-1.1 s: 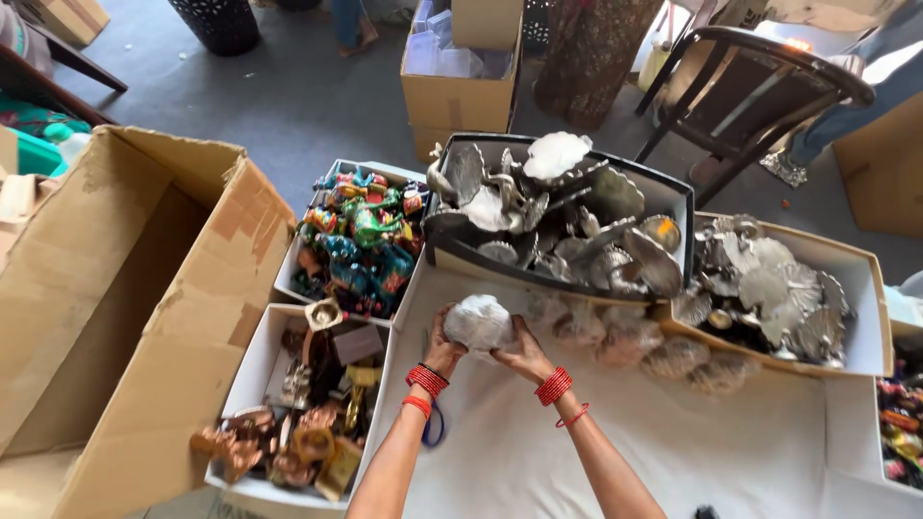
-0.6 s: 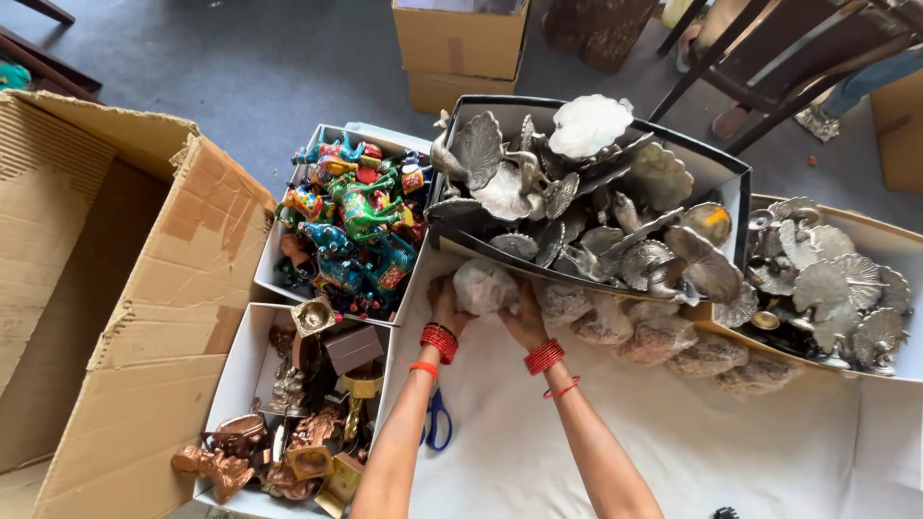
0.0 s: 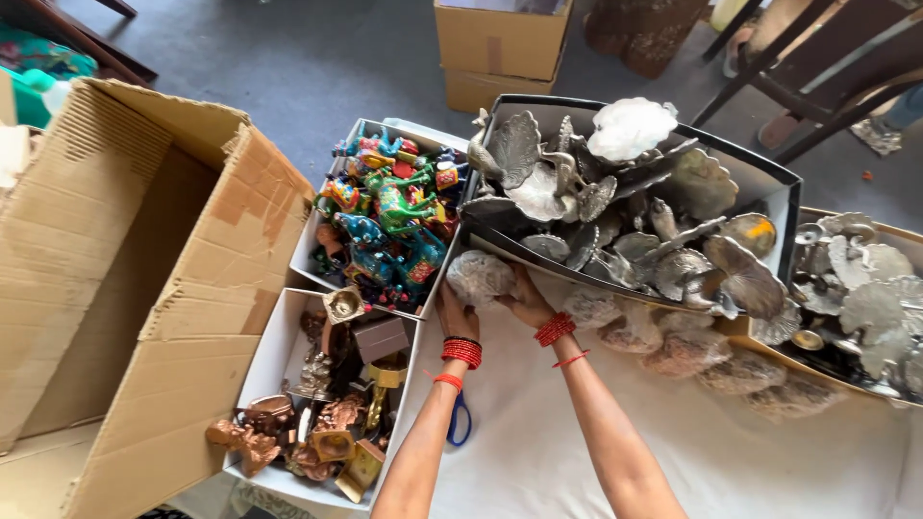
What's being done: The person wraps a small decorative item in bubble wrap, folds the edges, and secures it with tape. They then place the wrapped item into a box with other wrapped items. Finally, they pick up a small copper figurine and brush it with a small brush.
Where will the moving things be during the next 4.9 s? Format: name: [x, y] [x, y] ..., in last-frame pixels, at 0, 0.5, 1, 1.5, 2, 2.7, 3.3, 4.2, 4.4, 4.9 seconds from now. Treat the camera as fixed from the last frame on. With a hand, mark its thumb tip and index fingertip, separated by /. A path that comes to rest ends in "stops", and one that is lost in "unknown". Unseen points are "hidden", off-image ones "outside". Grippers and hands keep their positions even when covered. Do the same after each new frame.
bubble-wrapped bundle: [480, 277] [483, 297] [488, 307] stops
copper deity figurine: [332, 432] [332, 432] [332, 432] [332, 432] [320, 473] outside outside outside outside outside
left hand: [472, 310]/[443, 276] [499, 357]/[460, 330] [477, 456]/[480, 437] [333, 422]/[284, 414] [355, 425]/[331, 412] [343, 493]/[360, 467] outside outside outside outside
right hand: [493, 300]/[503, 256] [501, 325]/[521, 281] outside outside outside outside outside outside outside outside

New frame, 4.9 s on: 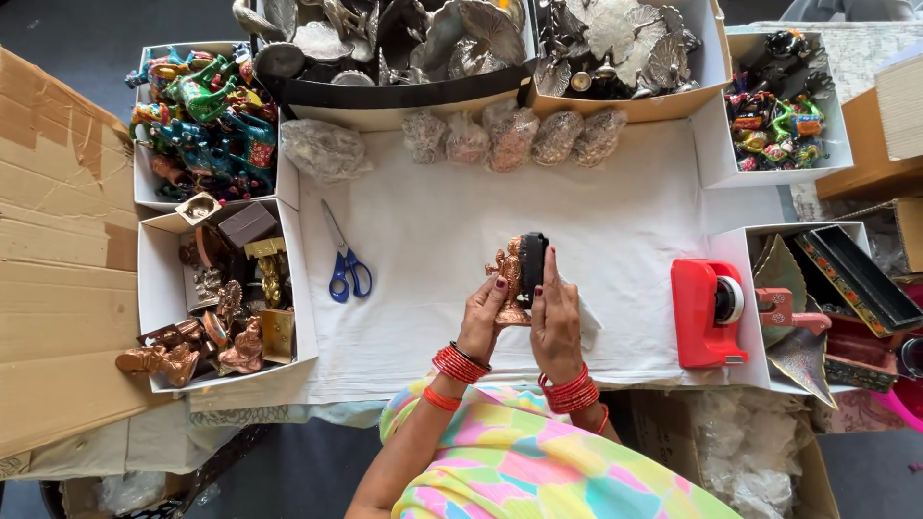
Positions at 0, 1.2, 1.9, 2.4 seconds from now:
copper deity figurine: [508, 281] [489, 271] [494, 270] [486, 269]
small black brush: [532, 267] [513, 262] [515, 228] [509, 242]
left hand: [500, 280]/[517, 271] [480, 269]/[497, 258] stops
right hand: [537, 289]/[553, 250] [520, 284]/[533, 248] [518, 248]/[534, 213] [514, 263]/[525, 227]

